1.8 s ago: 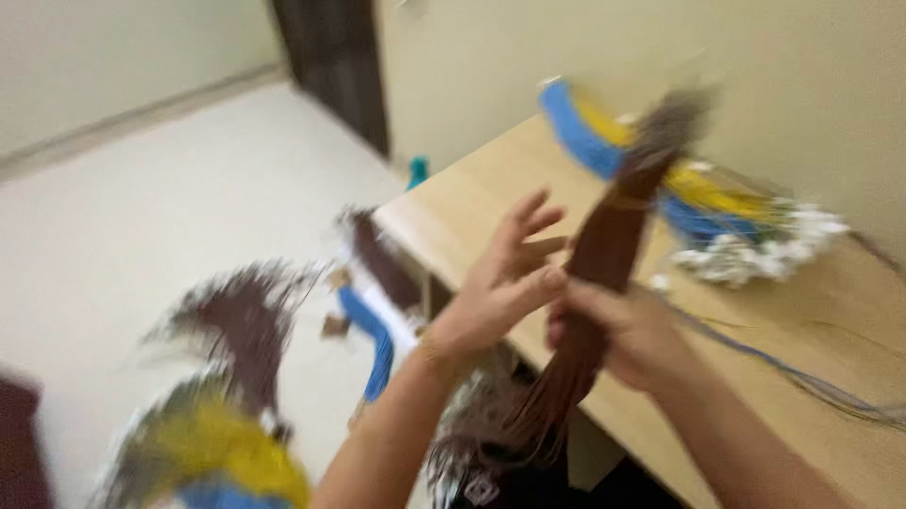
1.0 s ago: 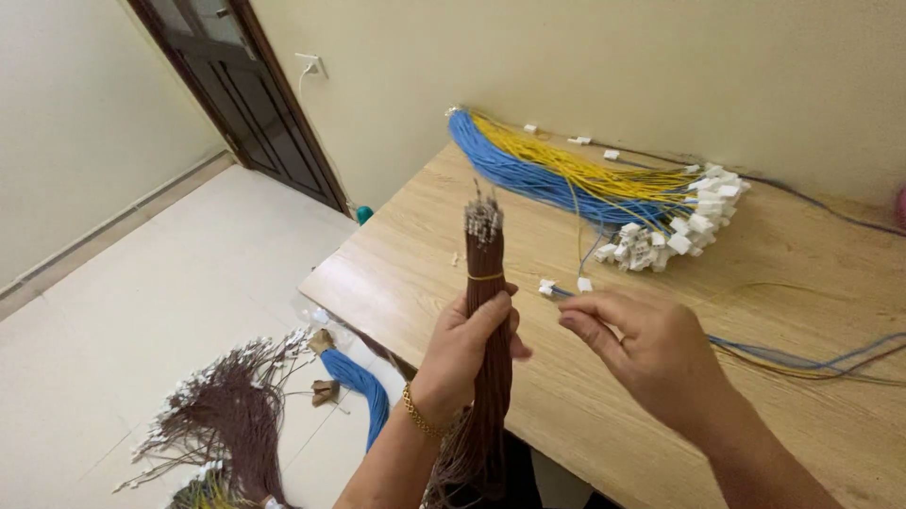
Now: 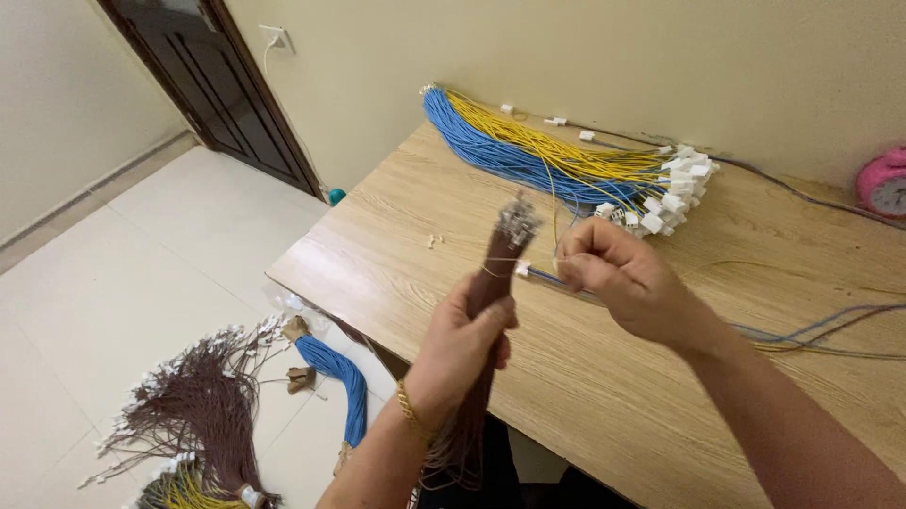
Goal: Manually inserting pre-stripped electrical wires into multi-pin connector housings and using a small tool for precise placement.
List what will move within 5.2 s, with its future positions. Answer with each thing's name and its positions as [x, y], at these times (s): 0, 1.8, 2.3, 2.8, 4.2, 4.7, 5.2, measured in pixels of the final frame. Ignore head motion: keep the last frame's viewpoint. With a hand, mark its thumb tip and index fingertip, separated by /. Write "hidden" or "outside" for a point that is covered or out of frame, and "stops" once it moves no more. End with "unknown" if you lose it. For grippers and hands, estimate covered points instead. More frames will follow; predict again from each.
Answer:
bundle of brown wires with white connectors: [474, 375] hidden hidden [276, 483] [444, 116] [437, 181] [480, 193]
yellow rubber band: [521, 263] outside hidden hidden hidden hidden hidden
right hand: [575, 260]/[576, 269] outside outside [403, 462]/[351, 337] [535, 148]/[525, 153] [479, 181]/[474, 186] [485, 215]/[481, 198]

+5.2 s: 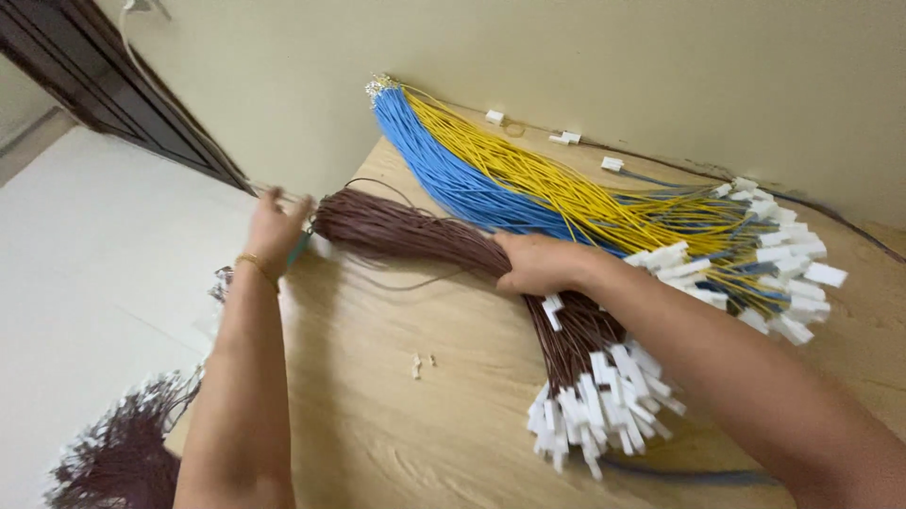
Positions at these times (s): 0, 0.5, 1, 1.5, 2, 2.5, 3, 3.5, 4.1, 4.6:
bundle of brown wires with white connectors: [488, 257] [481, 292] [484, 297] [502, 303] [508, 280] [510, 297] [510, 297] [503, 302] [501, 313] [500, 309]
left hand: [312, 202]/[280, 192] [401, 289]/[348, 238] [438, 337]/[406, 277] [582, 362]/[539, 295] [601, 343]/[555, 282] outside/[530, 485] outside/[568, 499] outside outside/[556, 495] [550, 504]/[539, 476]
right hand: [498, 291]/[488, 257] [501, 318]/[509, 272] [661, 414]/[646, 383] [674, 378]/[703, 313] [677, 339]/[697, 288] outside/[658, 501] [630, 489]/[631, 467] [513, 429]/[539, 405] [552, 401]/[563, 388] [562, 402]/[554, 382]

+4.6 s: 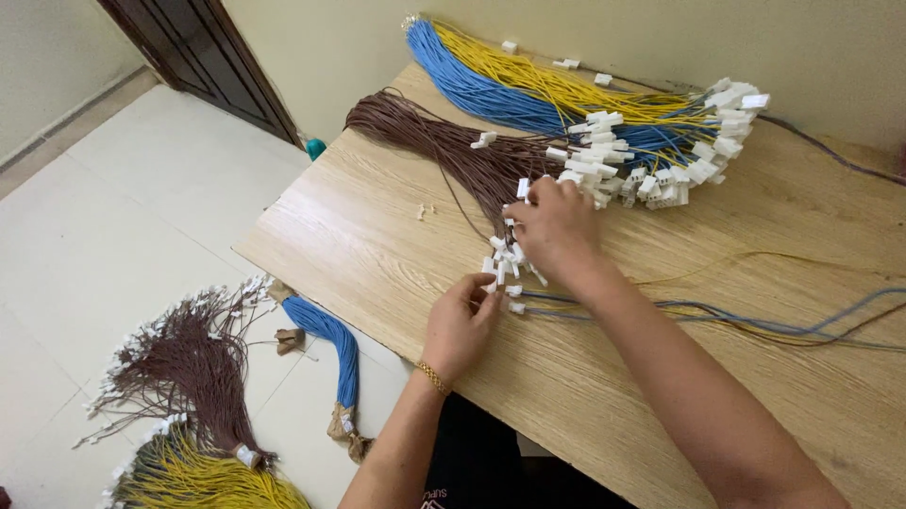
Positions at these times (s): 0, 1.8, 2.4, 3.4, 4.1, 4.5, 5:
single brown wire: hidden [738, 423] [777, 428] [806, 400] [814, 410] [821, 409] [800, 419]
blue, yellow and brown wire harness: [750, 325] [750, 325] [750, 325] [759, 311] [777, 321] [776, 320] [761, 317]
blue and yellow wire harness: [729, 324] [729, 324] [729, 324] [740, 308] [784, 330] [788, 329] [760, 327]
left hand: [497, 295]/[494, 283] [504, 281]/[526, 286] [550, 352]/[551, 352] [524, 302]/[521, 291] [521, 294]/[539, 282] [522, 296]/[536, 283] [504, 327]/[511, 322]

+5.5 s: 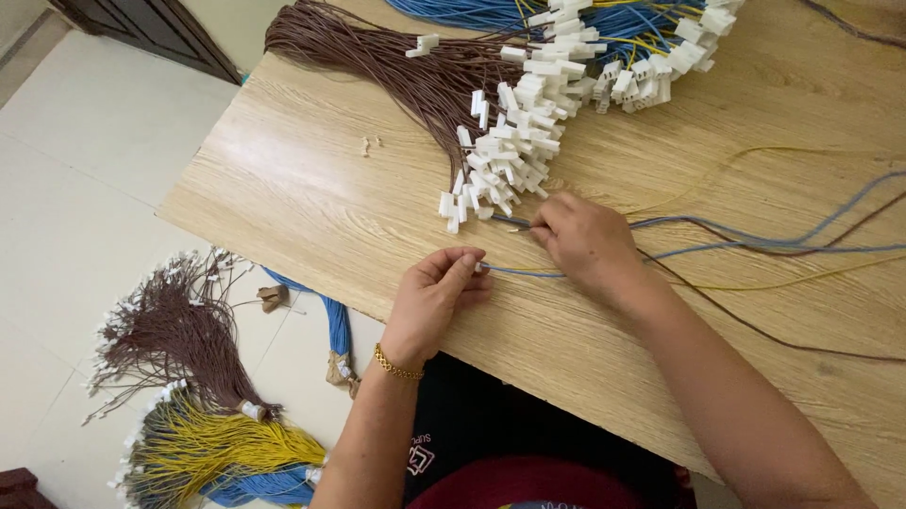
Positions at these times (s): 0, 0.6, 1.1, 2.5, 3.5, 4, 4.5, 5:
single brown wire: [757, 329] [775, 312] [797, 313] [786, 347] [796, 309] [787, 318] [786, 319] [785, 337]
blue, yellow and brown wire harness: [736, 236] [745, 245] [762, 246] [773, 269] [767, 261] stops
blue and yellow wire harness: [722, 246] [729, 251] [744, 255] [747, 276] [749, 263] stops
left hand: [469, 259]/[481, 256] [475, 247]/[489, 247] [477, 250]/[490, 246] [485, 248]/[506, 237] stops
right hand: [530, 232]/[542, 232] [552, 248]/[563, 240] [558, 250]/[562, 235] [538, 253]/[548, 256] [556, 265]/[560, 249] [546, 273]/[557, 262] [540, 268]/[553, 260] [540, 265]/[557, 260]

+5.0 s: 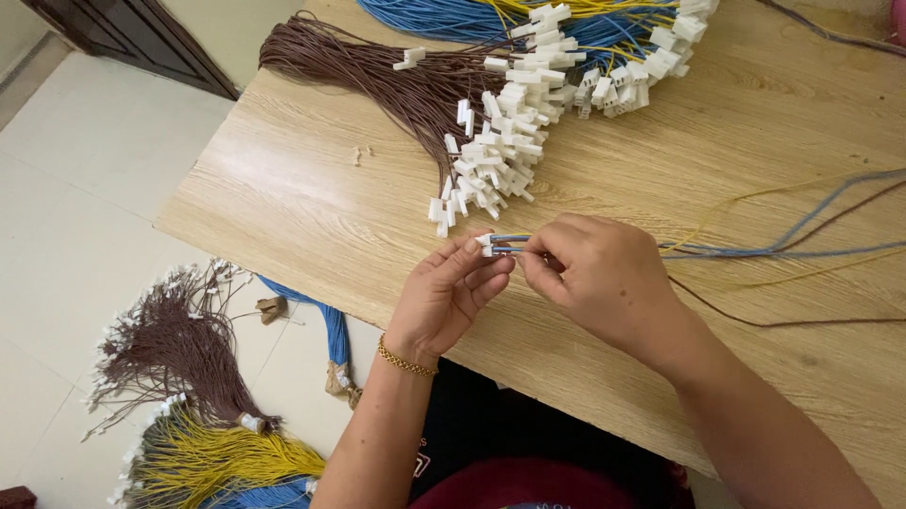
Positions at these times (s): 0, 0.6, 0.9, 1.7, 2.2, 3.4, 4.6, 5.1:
single brown wire: [757, 324] [756, 298] [756, 298] [753, 296] [759, 298] [758, 301] [784, 298] [771, 290]
blue, yellow and brown wire harness: [736, 252] [735, 253] [735, 253] [733, 252] [738, 254] [741, 255] [747, 263] [746, 271]
blue and yellow wire harness: [722, 256] [721, 257] [721, 257] [718, 254] [724, 256] [727, 251] [746, 269] [746, 273]
left hand: [470, 243]/[487, 239] [470, 245]/[489, 236] [474, 247]/[492, 236] [474, 243]/[488, 236] [474, 244]/[488, 238] [472, 244]/[485, 236] [483, 256]/[506, 237] [491, 252]/[508, 236]
right hand: [524, 261]/[541, 256] [522, 266]/[533, 255] [520, 264]/[532, 256] [513, 258]/[524, 249] [508, 259]/[521, 252] [507, 259]/[519, 252] [546, 280]/[564, 273] [542, 273]/[562, 268]

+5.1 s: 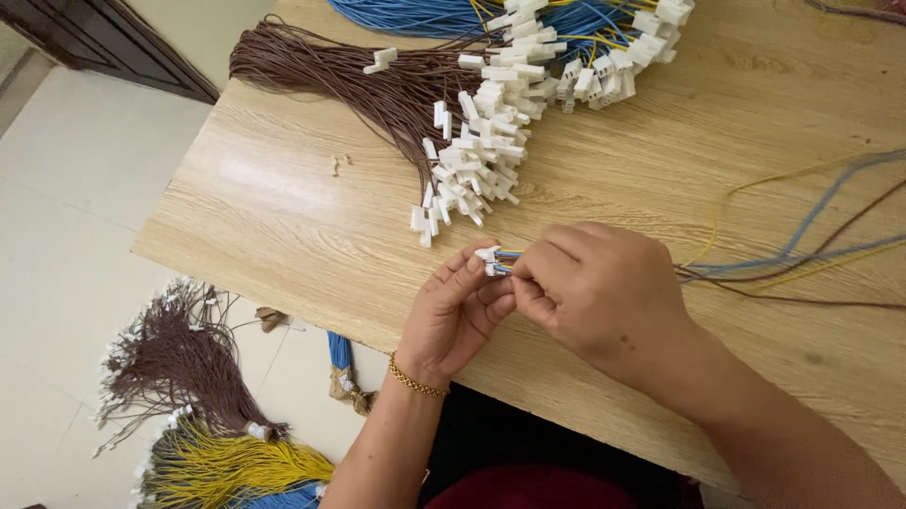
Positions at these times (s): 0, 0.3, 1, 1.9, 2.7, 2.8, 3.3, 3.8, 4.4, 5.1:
blue, yellow and brown wire harness: [736, 269] [739, 270] [751, 268] [739, 241] [746, 229] [747, 228] [743, 222] [745, 220] [746, 224] [742, 228]
blue and yellow wire harness: [736, 271] [732, 263] [736, 269] [754, 247] [761, 236] stops
right hand: [521, 284]/[540, 279] [522, 286]/[538, 282] [514, 279]/[524, 270] [509, 271]/[518, 261] [514, 270]/[523, 256] [515, 269]/[522, 254] [517, 269]/[523, 256] [517, 274]/[526, 261] [515, 272]/[526, 262] [520, 265]/[530, 259]

